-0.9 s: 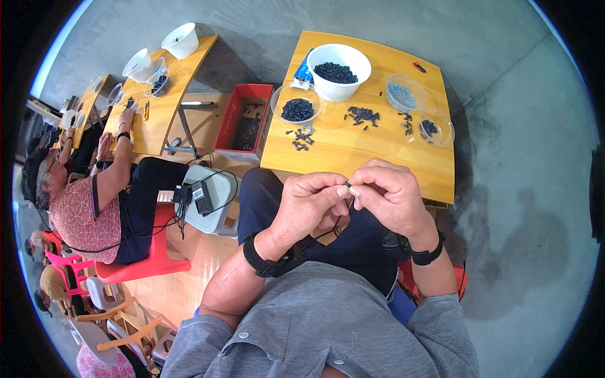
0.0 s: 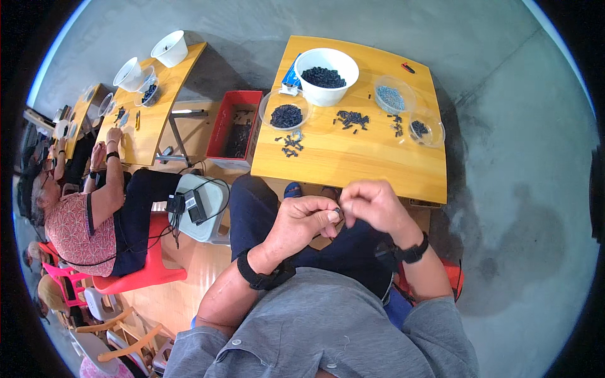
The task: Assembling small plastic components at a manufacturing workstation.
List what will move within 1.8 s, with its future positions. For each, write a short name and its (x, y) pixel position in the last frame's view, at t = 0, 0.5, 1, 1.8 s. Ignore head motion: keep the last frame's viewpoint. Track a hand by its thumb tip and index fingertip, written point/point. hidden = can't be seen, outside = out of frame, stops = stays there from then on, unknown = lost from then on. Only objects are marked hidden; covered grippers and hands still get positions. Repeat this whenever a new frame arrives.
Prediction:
small black plastic housing: (338, 212) (324, 204) (324, 190) (335, 185)
small black plastic pin: (355, 132) (356, 132) (353, 141) (344, 175)
left hand: (334, 214)/(339, 215) (322, 207)/(325, 207) (323, 194)/(326, 192) (331, 192)/(337, 183)
right hand: (346, 204)/(345, 208) (352, 138)/(361, 138) (360, 134)/(364, 138) (353, 179)/(350, 174)

